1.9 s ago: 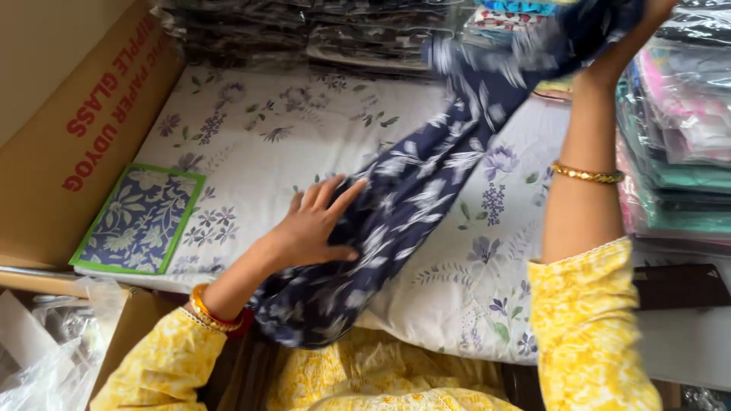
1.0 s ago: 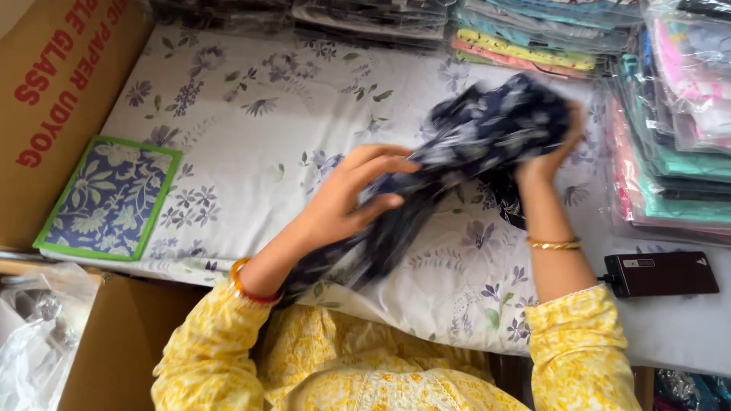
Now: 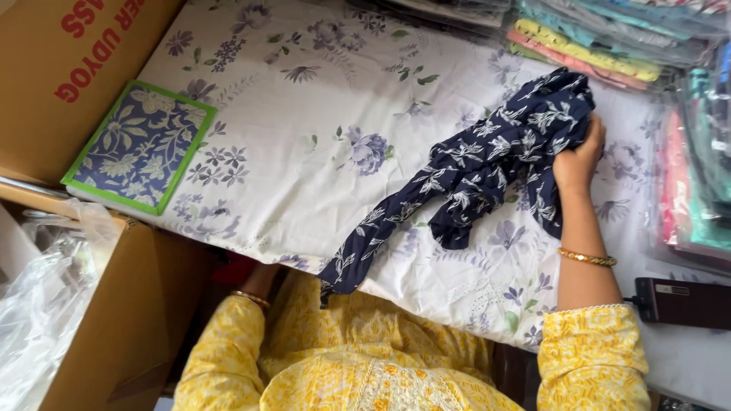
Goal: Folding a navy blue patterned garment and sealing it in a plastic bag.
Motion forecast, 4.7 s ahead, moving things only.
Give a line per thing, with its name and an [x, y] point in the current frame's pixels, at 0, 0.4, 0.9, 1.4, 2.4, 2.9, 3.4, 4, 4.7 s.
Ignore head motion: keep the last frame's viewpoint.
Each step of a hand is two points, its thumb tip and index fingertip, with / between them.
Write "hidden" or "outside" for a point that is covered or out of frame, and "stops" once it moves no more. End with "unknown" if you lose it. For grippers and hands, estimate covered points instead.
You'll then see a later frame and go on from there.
navy blue garment with white leaf print: [491, 158] [493, 152] [504, 154] [516, 151] [451, 116] [453, 119] [454, 127] [446, 130] [448, 137]
left hand: [250, 273]/[250, 261] [217, 280]/[218, 280] [253, 300]/[256, 270] [462, 235]/[510, 164] [462, 195]/[478, 187] [491, 208]/[503, 179] [474, 231]/[485, 221] [472, 214]/[505, 214] [467, 251]/[493, 259]
right hand: [560, 129]/[587, 109] [567, 129]/[589, 107] [584, 132]/[594, 123] [582, 132]/[599, 123] [552, 117]/[571, 102] [570, 119]/[578, 122] [551, 136]/[570, 93] [553, 142]/[559, 126] [542, 147]/[556, 106]

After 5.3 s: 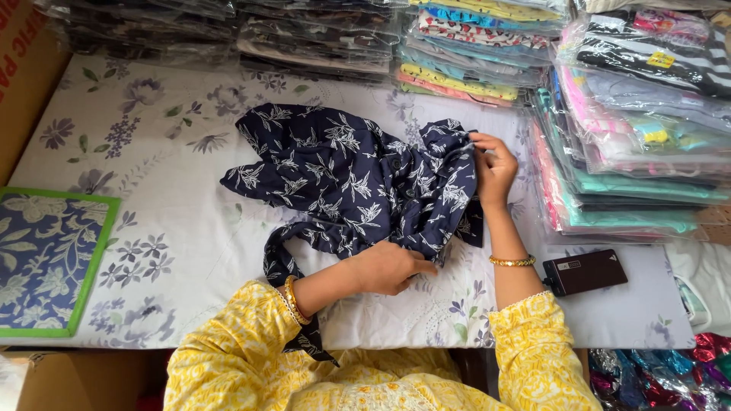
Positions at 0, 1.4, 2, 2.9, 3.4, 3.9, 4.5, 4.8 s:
navy blue garment with white leaf print: [365, 183] [549, 191] [405, 204] [325, 201] [329, 191] [323, 188] [327, 199] [333, 208]
left hand: [406, 280]/[438, 270] [726, 381]/outside [364, 243]/[348, 183] [213, 282]/[225, 245] [209, 282]/[202, 245] [127, 274]/[136, 248] [206, 248]/[197, 204] [273, 242]/[277, 197]
right hand: [478, 146]/[479, 144] [502, 35]/[516, 13] [324, 33]/outside [445, 215]/[435, 185] [452, 277]/[446, 249] [524, 243]/[512, 236] [469, 233]/[462, 216] [474, 195]/[472, 185]

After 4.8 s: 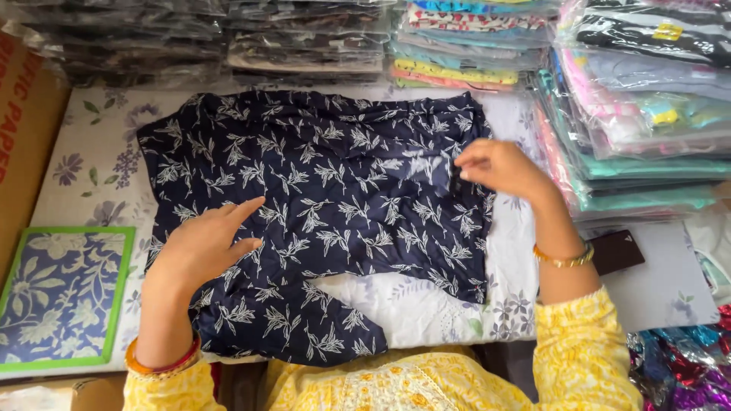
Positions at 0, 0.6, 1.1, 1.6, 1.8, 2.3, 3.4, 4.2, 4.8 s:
navy blue garment with white leaf print: [320, 200] [314, 185] [307, 192] [317, 167] [328, 154] [322, 152] [324, 170] [328, 169] [317, 160]
left hand: [259, 242]/[258, 196] [205, 312]/[191, 261] [176, 328]/[166, 272] [164, 246]/[175, 225] [189, 165]/[195, 140] [164, 223]/[171, 179] [262, 331]/[263, 277] [229, 226]/[221, 182] [185, 223]/[198, 189]
right hand: [465, 171]/[462, 160] [462, 305]/[450, 267] [496, 268]/[488, 260] [498, 186]/[492, 178] [484, 143]/[485, 129] [468, 203]/[462, 175] [421, 265]/[404, 250] [459, 182]/[462, 160] [448, 178]/[449, 138]

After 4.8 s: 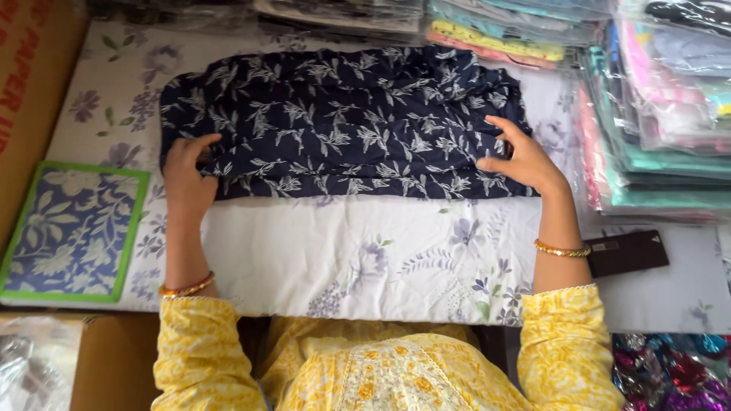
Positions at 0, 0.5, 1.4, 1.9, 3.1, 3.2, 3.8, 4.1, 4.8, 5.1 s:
navy blue garment with white leaf print: [345, 128] [346, 127] [349, 127] [354, 119] [355, 178] [353, 179] [328, 172] [332, 173] [333, 173] [338, 176]
left hand: [208, 177]/[223, 144] [195, 178]/[200, 161] [236, 203]/[227, 159] [208, 167]/[221, 156] [471, 268]/[503, 247] [501, 277]/[539, 246] [470, 131]/[479, 127] [456, 111]/[467, 112] [486, 156]/[494, 137] [507, 258]/[526, 209]
right hand: [481, 162]/[488, 119] [514, 140]/[533, 117] [512, 200]/[488, 168] [518, 164]/[504, 152] [527, 174]/[531, 146] [524, 172]/[528, 146] [530, 164]/[543, 132] [509, 172]/[533, 125] [522, 199]/[542, 142] [535, 180]/[539, 148]

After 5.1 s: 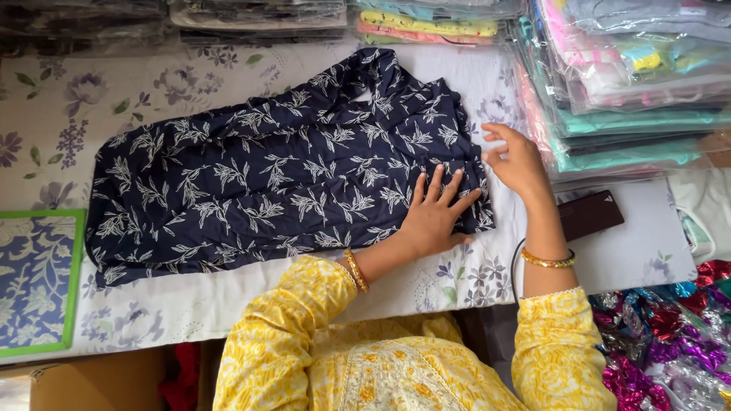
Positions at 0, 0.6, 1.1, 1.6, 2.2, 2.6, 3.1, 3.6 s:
navy blue garment with white leaf print: [291, 183] [293, 178] [303, 180] [299, 183] [304, 176] [318, 186] [315, 186] [295, 209]
left hand: [467, 239]/[478, 188] [476, 242]/[477, 196] [310, 152]/[303, 132] [274, 129]/[260, 108] [234, 108]/[214, 67] [161, 129]/[152, 130] [136, 131]/[132, 111] [108, 185]/[108, 155]
right hand: [484, 158]/[483, 127] [460, 90]/[460, 75] [393, 152]/[391, 122] [407, 80]/[414, 33] [436, 110]/[435, 96] [463, 102]/[468, 96] [482, 129]/[484, 120] [477, 189]/[473, 184]

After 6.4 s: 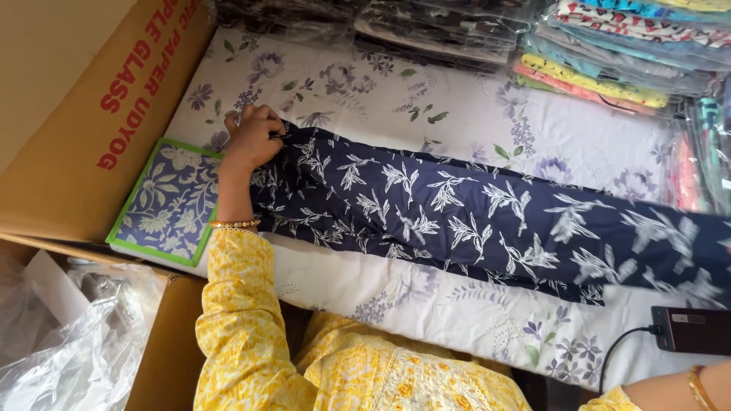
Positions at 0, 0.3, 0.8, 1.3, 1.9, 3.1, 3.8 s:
navy blue garment with white leaf print: [428, 215] [432, 210] [401, 205] [388, 204] [390, 200] [369, 205] [368, 204]
left hand: [279, 145]/[282, 139] [298, 143]/[289, 135] [373, 155]/[378, 130] [560, 234]/[581, 217] [530, 195]/[542, 185] [481, 183]/[471, 157] [465, 198]/[477, 186]
right hand: [697, 242]/[696, 222] [655, 226]/[650, 200] [571, 213]/[576, 182] [580, 217]/[599, 177] [563, 231]/[587, 171] [473, 248]/[493, 192] [517, 239]/[533, 184]

